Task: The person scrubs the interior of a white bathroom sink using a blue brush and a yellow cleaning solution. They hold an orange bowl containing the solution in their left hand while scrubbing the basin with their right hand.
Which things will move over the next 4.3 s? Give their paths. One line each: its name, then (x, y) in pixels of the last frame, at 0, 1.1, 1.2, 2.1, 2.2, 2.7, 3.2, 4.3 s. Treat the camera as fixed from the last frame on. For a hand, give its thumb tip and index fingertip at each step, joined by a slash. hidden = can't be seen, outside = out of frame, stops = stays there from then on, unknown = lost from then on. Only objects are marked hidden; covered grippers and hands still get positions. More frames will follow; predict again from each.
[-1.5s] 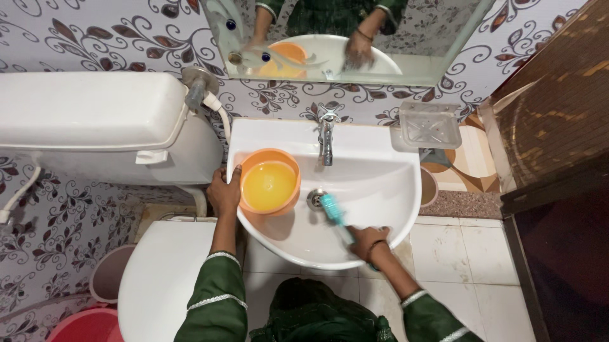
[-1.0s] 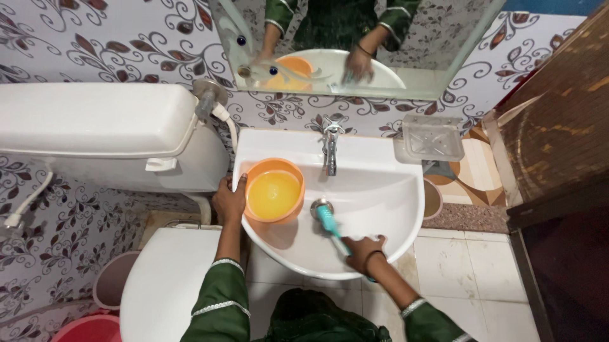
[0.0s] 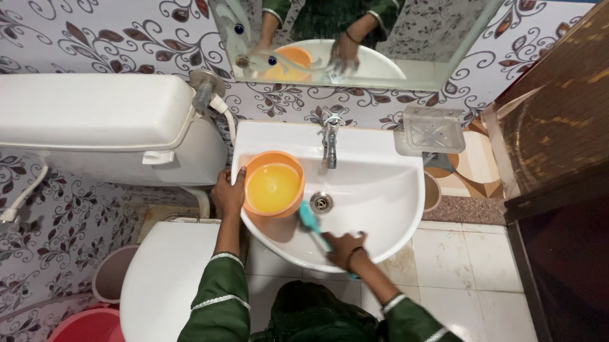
turquoise scrub brush: (319, 235) (329, 234) (359, 221) (313, 235) (339, 229) (323, 233) (313, 236) (322, 235)
right hand: (332, 256)/(324, 236) (341, 257)/(334, 235) (364, 244)/(363, 223) (323, 258)/(317, 237) (350, 251)/(345, 231) (337, 253)/(329, 234) (325, 255)/(318, 235) (335, 254)/(327, 235)

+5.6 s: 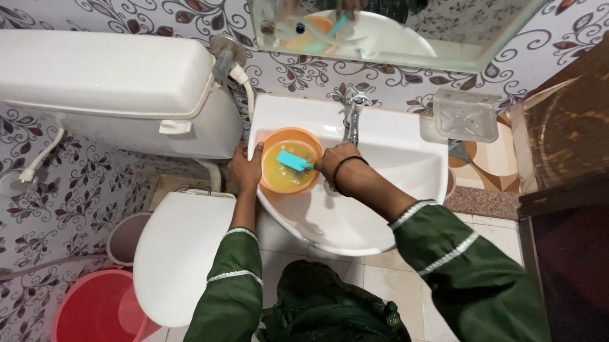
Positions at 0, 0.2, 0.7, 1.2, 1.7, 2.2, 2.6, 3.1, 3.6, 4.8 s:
turquoise scrub brush: (310, 166) (302, 169) (351, 160) (351, 208) (352, 211) (377, 205) (364, 212) (378, 203) (377, 202) (328, 212)
right hand: (338, 175)/(324, 172) (327, 174)/(316, 171) (392, 187)/(374, 166) (367, 224)/(359, 210) (363, 230)/(360, 214) (374, 229)/(376, 213) (367, 232)/(368, 217) (381, 227)/(383, 213) (377, 229)/(378, 213) (334, 233)/(334, 217)

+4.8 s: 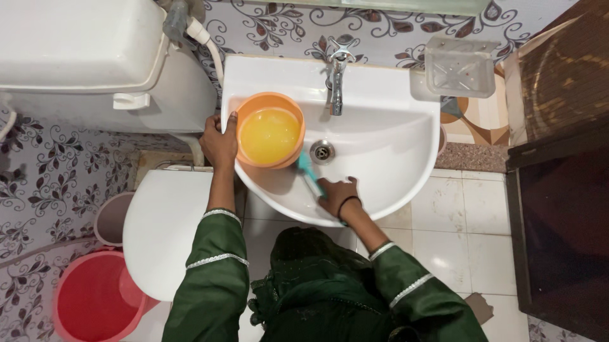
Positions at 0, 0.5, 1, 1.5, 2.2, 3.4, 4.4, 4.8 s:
turquoise scrub brush: (315, 181) (319, 177) (320, 178) (317, 181) (355, 178) (353, 169) (371, 163) (360, 173)
right hand: (322, 201)/(321, 184) (327, 200)/(327, 183) (327, 200)/(327, 182) (326, 201)/(325, 185) (362, 204)/(362, 186) (358, 192)/(358, 176) (374, 188)/(379, 173) (363, 196)/(366, 181)

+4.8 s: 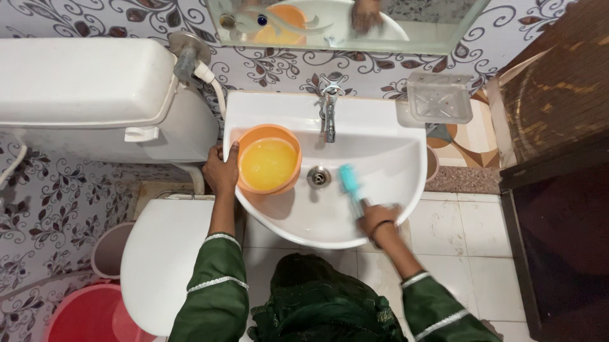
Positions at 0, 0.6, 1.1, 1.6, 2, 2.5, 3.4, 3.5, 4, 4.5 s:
turquoise scrub brush: (356, 198) (372, 187) (372, 186) (360, 198) (309, 210) (308, 211) (334, 202) (312, 207) (310, 209) (316, 203)
right hand: (360, 221)/(362, 206) (370, 216)/(373, 201) (375, 215)/(380, 202) (367, 221)/(367, 207) (320, 235)/(319, 216) (318, 234)/(317, 216) (339, 218)/(337, 200) (323, 226)/(319, 207) (318, 229)/(313, 209) (323, 226)/(321, 205)

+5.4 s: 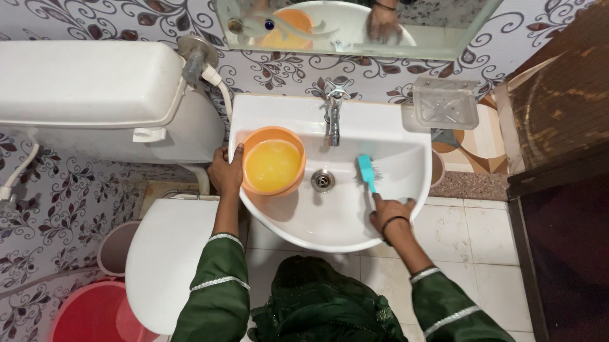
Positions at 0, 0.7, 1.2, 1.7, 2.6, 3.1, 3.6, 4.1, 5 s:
turquoise scrub brush: (372, 189) (321, 204) (325, 206) (333, 205) (370, 188) (364, 190) (363, 195) (368, 189) (340, 207)
right hand: (374, 215)/(375, 194) (327, 226)/(324, 208) (332, 227)/(330, 206) (339, 224)/(338, 203) (376, 212)/(374, 193) (365, 215)/(363, 195) (368, 218)/(365, 197) (366, 219)/(364, 198) (347, 227)/(344, 204)

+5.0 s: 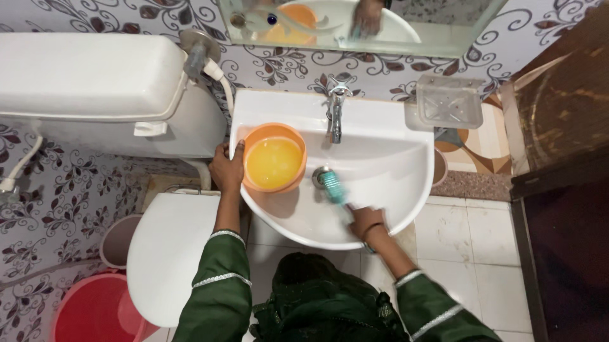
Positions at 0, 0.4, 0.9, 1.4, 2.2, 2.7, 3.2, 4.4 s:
turquoise scrub brush: (343, 205) (313, 210) (318, 209) (312, 211) (375, 186) (361, 199) (346, 204) (366, 191)
right hand: (349, 226)/(347, 203) (320, 233)/(318, 214) (329, 230)/(326, 212) (323, 230)/(320, 211) (375, 214)/(374, 194) (368, 219)/(367, 199) (352, 225)/(351, 204) (367, 215)/(369, 196)

